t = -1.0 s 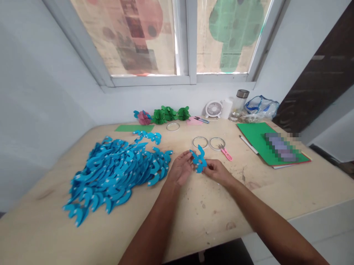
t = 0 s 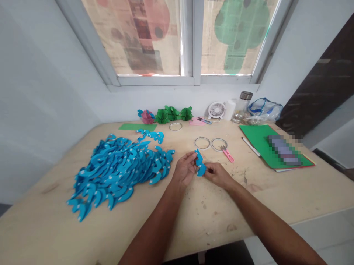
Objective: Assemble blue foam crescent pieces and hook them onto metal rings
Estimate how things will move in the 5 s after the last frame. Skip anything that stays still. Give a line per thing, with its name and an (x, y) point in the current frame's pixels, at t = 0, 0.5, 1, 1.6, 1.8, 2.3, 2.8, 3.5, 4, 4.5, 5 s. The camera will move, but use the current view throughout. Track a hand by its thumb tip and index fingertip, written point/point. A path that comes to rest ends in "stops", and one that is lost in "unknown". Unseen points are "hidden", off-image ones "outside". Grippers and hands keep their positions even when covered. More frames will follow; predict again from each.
left hand: (198, 156)/(196, 154) (198, 156)/(195, 154) (198, 155)/(195, 154) (199, 155)/(195, 152) (199, 155)/(195, 152) (199, 155)/(197, 153) (199, 155)/(196, 153) (200, 155)/(197, 152) (204, 156)/(201, 150) (199, 153)/(196, 147) (205, 159)/(206, 154)
right hand: (201, 174)/(207, 177) (202, 175)/(208, 177) (202, 175)/(209, 177) (202, 175)/(208, 177) (202, 175)/(209, 177) (203, 175)/(208, 177) (203, 175)/(209, 177) (204, 175)/(209, 177) (203, 174)/(207, 176) (207, 166)/(204, 165) (209, 159)/(207, 160)

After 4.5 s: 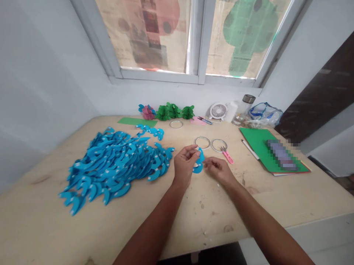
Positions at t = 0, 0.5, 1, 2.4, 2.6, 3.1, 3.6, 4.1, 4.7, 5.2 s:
blue foam crescent piece: (200, 160) (206, 161) (208, 164) (209, 164) (208, 163) (208, 163) (209, 162) (210, 163) (208, 165) (205, 160)
left hand: (201, 153)/(198, 147) (206, 159)/(207, 154) (208, 161)/(210, 155) (207, 162)/(209, 165) (206, 161)/(208, 163) (208, 162)/(210, 161) (208, 166)/(211, 162) (208, 163)/(211, 161) (205, 163)/(206, 169) (203, 158)/(205, 162)
right hand: (207, 166)/(204, 165) (209, 159)/(207, 160) (210, 159)/(210, 161) (211, 158)/(212, 161) (212, 157)/(211, 159) (210, 159)/(211, 161) (212, 157)/(213, 160) (213, 156)/(213, 159) (213, 156)/(214, 159) (211, 158)/(210, 159)

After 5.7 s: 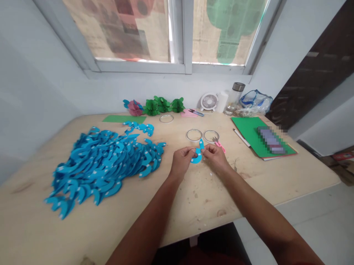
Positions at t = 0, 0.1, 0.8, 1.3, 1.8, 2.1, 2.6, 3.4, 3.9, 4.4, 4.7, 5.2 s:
blue foam crescent piece: (199, 153) (199, 152) (202, 154) (204, 150) (201, 151) (201, 151) (199, 151) (204, 144) stops
left hand: (196, 151)/(199, 153) (198, 153)/(200, 154) (201, 159)/(201, 160) (201, 159)/(201, 158) (200, 154)/(201, 152) (199, 154)/(201, 153) (197, 152)/(198, 155) (201, 154)/(199, 153) stops
right hand: (201, 150)/(204, 154) (202, 149)/(205, 153) (206, 145)/(206, 150) (207, 143)/(206, 148) (201, 149)/(203, 154) (200, 150)/(203, 154) (199, 151)/(203, 156) (204, 147)/(205, 151) stops

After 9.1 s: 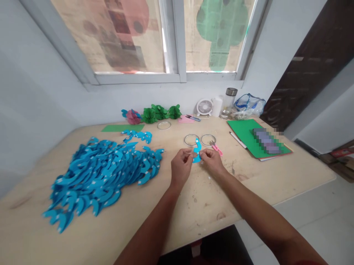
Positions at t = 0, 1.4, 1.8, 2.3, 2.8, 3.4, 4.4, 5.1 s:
blue foam crescent piece: (197, 151) (198, 154) (197, 154) (197, 154) (197, 154) (196, 157) stops

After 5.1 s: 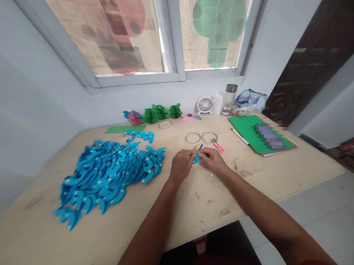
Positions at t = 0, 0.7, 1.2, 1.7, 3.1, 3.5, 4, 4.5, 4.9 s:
left hand: (195, 154)/(197, 156) (195, 155)/(197, 157) (194, 155)/(197, 157) (193, 154)/(195, 157) (186, 149)/(188, 154) (193, 151)/(193, 152) stops

